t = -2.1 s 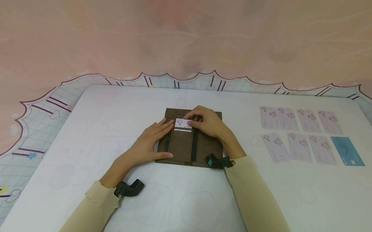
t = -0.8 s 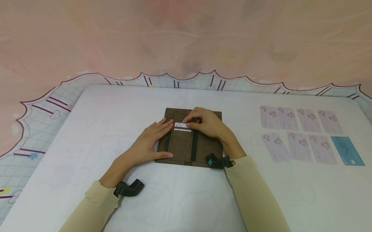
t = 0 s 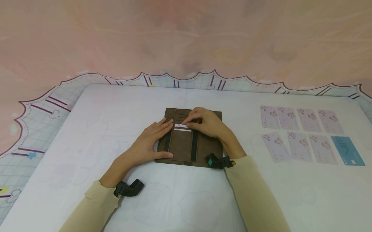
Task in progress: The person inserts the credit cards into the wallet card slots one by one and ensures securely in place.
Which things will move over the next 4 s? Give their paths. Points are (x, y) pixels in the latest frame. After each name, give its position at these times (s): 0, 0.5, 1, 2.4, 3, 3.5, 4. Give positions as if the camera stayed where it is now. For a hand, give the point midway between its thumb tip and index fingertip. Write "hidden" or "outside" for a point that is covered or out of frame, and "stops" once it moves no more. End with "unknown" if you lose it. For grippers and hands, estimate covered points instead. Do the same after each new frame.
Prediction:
right hand: (181, 125) (181, 126) (182, 126) (253, 122) (270, 139) (268, 144) (268, 145)

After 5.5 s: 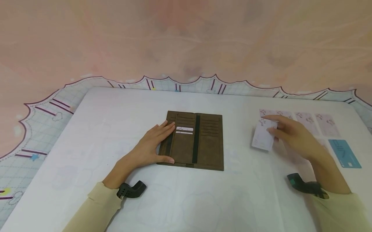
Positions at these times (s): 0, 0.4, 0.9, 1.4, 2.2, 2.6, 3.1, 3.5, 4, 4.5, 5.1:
pale pink floral card: (264, 134) (252, 127) (233, 120) (215, 114) (194, 112) (192, 112) (189, 113) (188, 114) stops
right hand: (261, 123) (250, 115) (231, 110) (214, 104) (194, 103) (191, 103) (189, 104) (188, 105) stops

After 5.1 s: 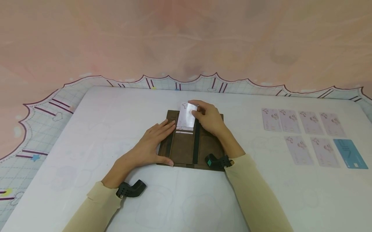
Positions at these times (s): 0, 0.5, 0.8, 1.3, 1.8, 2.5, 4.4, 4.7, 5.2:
right hand: (187, 107) (186, 108) (186, 108) (186, 110) (186, 111) (185, 113) (186, 116) stops

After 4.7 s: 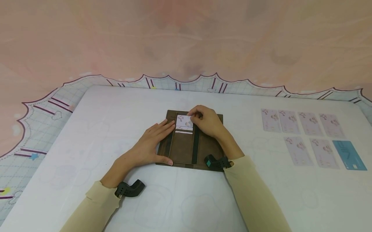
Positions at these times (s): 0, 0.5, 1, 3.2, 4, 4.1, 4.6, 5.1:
right hand: (186, 116) (186, 117) (186, 118) (187, 121) (188, 122) (188, 121) (192, 113) (235, 104)

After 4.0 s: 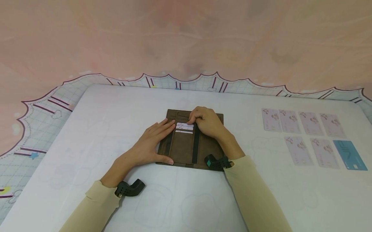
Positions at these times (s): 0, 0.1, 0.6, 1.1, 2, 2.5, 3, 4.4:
right hand: (188, 121) (188, 121) (192, 112) (236, 103) (269, 113) (266, 117) (262, 115) (262, 112)

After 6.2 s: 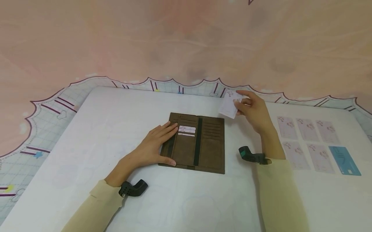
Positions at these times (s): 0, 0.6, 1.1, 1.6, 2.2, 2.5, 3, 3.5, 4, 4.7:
pale pink floral card: (230, 104) (211, 105) (204, 105) (196, 109) (193, 113) (192, 113) (190, 116) (190, 116) stops
right hand: (231, 97) (214, 99) (207, 100) (199, 105) (196, 108) (195, 109) (193, 110) (191, 110) (190, 112) (189, 114)

